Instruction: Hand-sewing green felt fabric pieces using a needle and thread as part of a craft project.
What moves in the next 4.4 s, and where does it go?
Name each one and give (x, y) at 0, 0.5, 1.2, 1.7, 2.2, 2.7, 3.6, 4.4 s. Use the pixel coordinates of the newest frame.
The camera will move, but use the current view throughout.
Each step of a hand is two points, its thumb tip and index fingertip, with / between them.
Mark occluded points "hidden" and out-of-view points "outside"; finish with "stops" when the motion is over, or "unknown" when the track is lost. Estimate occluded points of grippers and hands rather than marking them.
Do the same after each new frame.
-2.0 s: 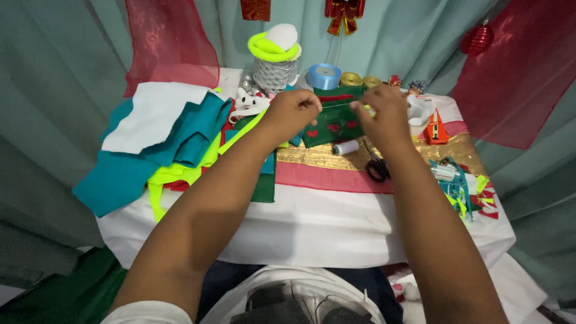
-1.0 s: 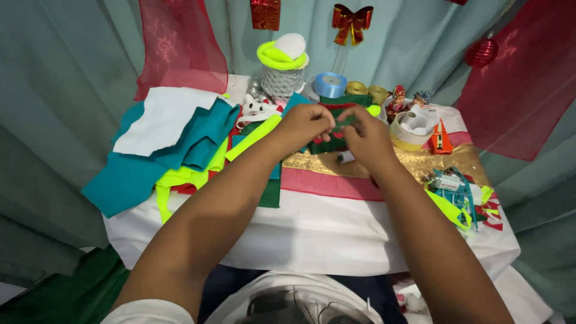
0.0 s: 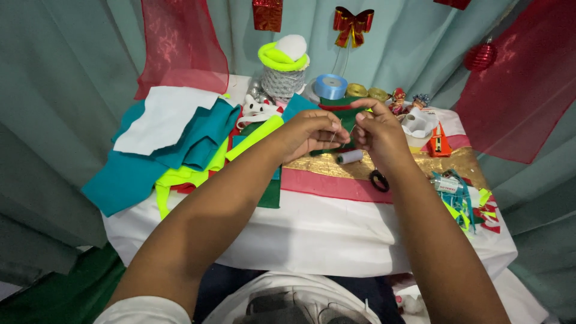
sewing needle: (334, 136) (330, 135) (329, 129) (331, 117) hidden hidden hidden hidden
left hand: (338, 127)/(342, 128) (335, 123)/(338, 125) (333, 118)/(336, 119) (331, 119)/(335, 118) (326, 112)/(330, 110) (329, 114)/(331, 113) (331, 120)/(335, 118) (331, 120)/(335, 118)
right hand: (357, 116)/(352, 104) (357, 116)/(353, 104) (346, 124)/(342, 118) (346, 129)/(340, 129) (352, 120)/(350, 116) (347, 132)/(348, 131) (340, 137)/(340, 139) (341, 138)/(338, 140)

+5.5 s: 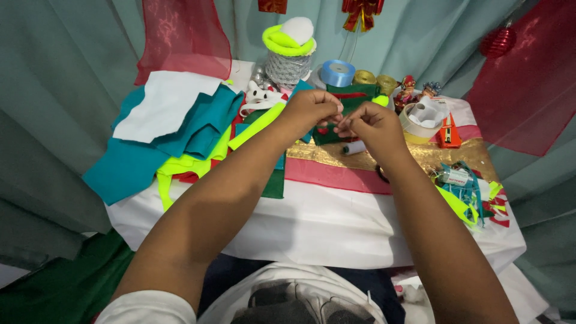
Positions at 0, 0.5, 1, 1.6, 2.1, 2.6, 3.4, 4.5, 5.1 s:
strand of white thread: hidden hidden hidden hidden hidden (347, 119) (362, 103) (372, 103) hidden
left hand: (338, 109)/(342, 107) (338, 108)/(343, 107) (338, 108)/(343, 106) (340, 110)/(343, 108) (340, 112)/(343, 109) (343, 123)/(346, 121) (327, 91)/(327, 94) (328, 115)/(318, 121) (306, 92)/(301, 100)
right hand: (347, 125)/(345, 125) (348, 126)/(346, 124) (347, 128)/(343, 127) (341, 127)/(336, 125) (353, 117)/(348, 114) (349, 115)/(349, 114) (383, 106)/(383, 105) (446, 85)/(448, 82) (478, 75)/(480, 73)

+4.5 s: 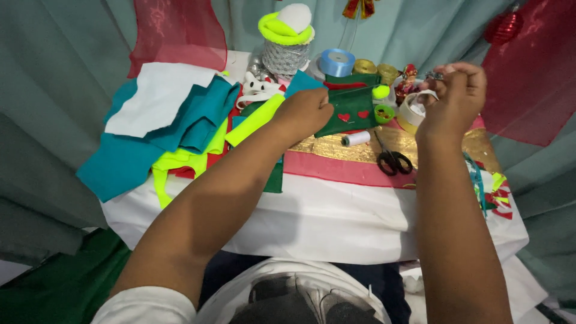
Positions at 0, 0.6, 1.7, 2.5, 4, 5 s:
sewing needle: hidden hidden hidden hidden (359, 72) (471, 76)
strand of white thread: (373, 94) hidden hidden (345, 101) (332, 123) (371, 93)
left hand: (327, 106)/(318, 113) (305, 83)/(300, 92) (344, 101)/(337, 110) (343, 92)/(350, 93) (342, 94)/(350, 99) (341, 94)/(345, 105)
right hand: (450, 74)/(452, 71) (484, 62)/(487, 61) (433, 56)/(437, 52) (349, 85)/(348, 84) (351, 84)/(350, 84) (459, 83)/(453, 78)

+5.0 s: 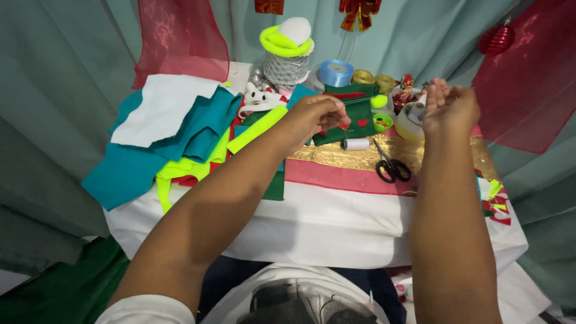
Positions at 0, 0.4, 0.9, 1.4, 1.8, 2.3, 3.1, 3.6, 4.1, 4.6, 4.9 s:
sewing needle: (465, 86) (508, 87) (530, 92) (546, 97) (522, 95) (496, 93) (508, 75) (515, 102) (540, 101) hidden hidden
strand of white thread: (369, 102) (368, 103) (373, 100) (413, 97) (414, 99) (381, 92) (398, 120) (398, 109) (409, 111) (413, 113) (349, 118)
left hand: (339, 103)/(344, 114) (339, 108)/(346, 119) (335, 103)/(339, 117) (333, 105)/(342, 115) (333, 104)/(341, 115) (308, 83)/(303, 92) (358, 141)/(355, 145) (345, 113)/(348, 115) (347, 115)/(349, 118) (347, 118)/(349, 120) (341, 107)/(343, 111)
right hand: (454, 92)/(448, 87) (491, 93)/(491, 87) (512, 96)/(512, 90) (529, 103)/(533, 91) (532, 100)/(536, 92) (491, 107)/(487, 98) (493, 82)/(493, 84) (501, 107)/(503, 102) (519, 110)/(526, 100) (532, 107)/(538, 100) (426, 95)/(419, 92)

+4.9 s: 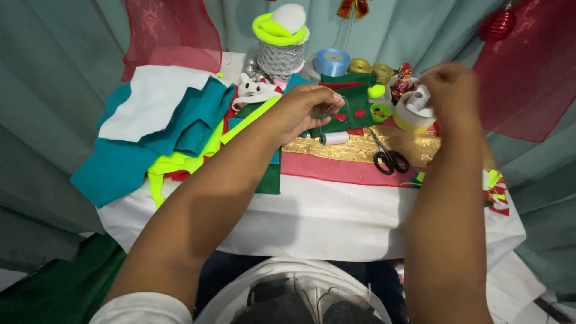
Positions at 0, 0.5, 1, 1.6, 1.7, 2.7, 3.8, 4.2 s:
black-handled scissors: (386, 157) (386, 157) (381, 155) (375, 151) stops
strand of white thread: (347, 108) (336, 123) (335, 123) (340, 118) (341, 120) (346, 121) stops
left hand: (338, 96)/(341, 101) (338, 103)/(342, 107) (338, 102)/(343, 108) (339, 107)/(343, 111) (340, 107)/(344, 112) (345, 111)/(349, 112) (349, 116)/(353, 118) (348, 116)/(351, 118)
right hand: (426, 83)/(419, 81) (359, 112)/(360, 107) (381, 167)/(390, 154) (383, 161)/(371, 139) (383, 163)/(371, 141) (390, 160)/(377, 140) (384, 158)/(372, 141) (386, 159)/(372, 141)

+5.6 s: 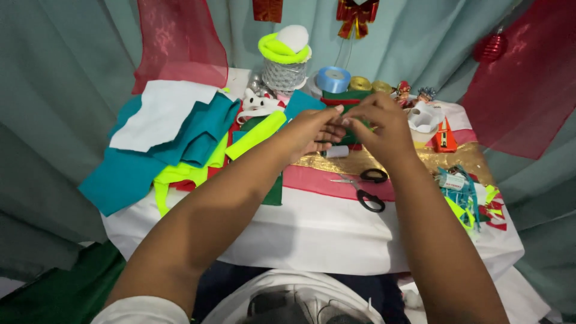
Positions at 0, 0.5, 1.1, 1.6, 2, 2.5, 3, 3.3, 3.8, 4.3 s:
strand of white thread: (338, 125) (334, 132) (341, 118) (344, 113) (344, 112) (344, 110) (346, 108) (345, 108) (344, 112) hidden
left hand: (344, 108)/(346, 124) (338, 118)/(342, 117) (335, 111)/(340, 109) (337, 109)/(342, 108) (338, 111)/(342, 110) (335, 107)/(340, 106) (340, 115)/(343, 107) (339, 112)/(344, 110) (338, 113)/(341, 110) (337, 118)/(339, 113)
right hand: (346, 119)/(344, 114) (344, 117)/(343, 114) (346, 116)/(346, 115) (347, 111)/(349, 105) (347, 110)/(349, 108) (351, 108)/(350, 106) (352, 107)/(351, 106) (352, 107)/(350, 107) (351, 111)/(349, 110) (350, 111)/(346, 111)

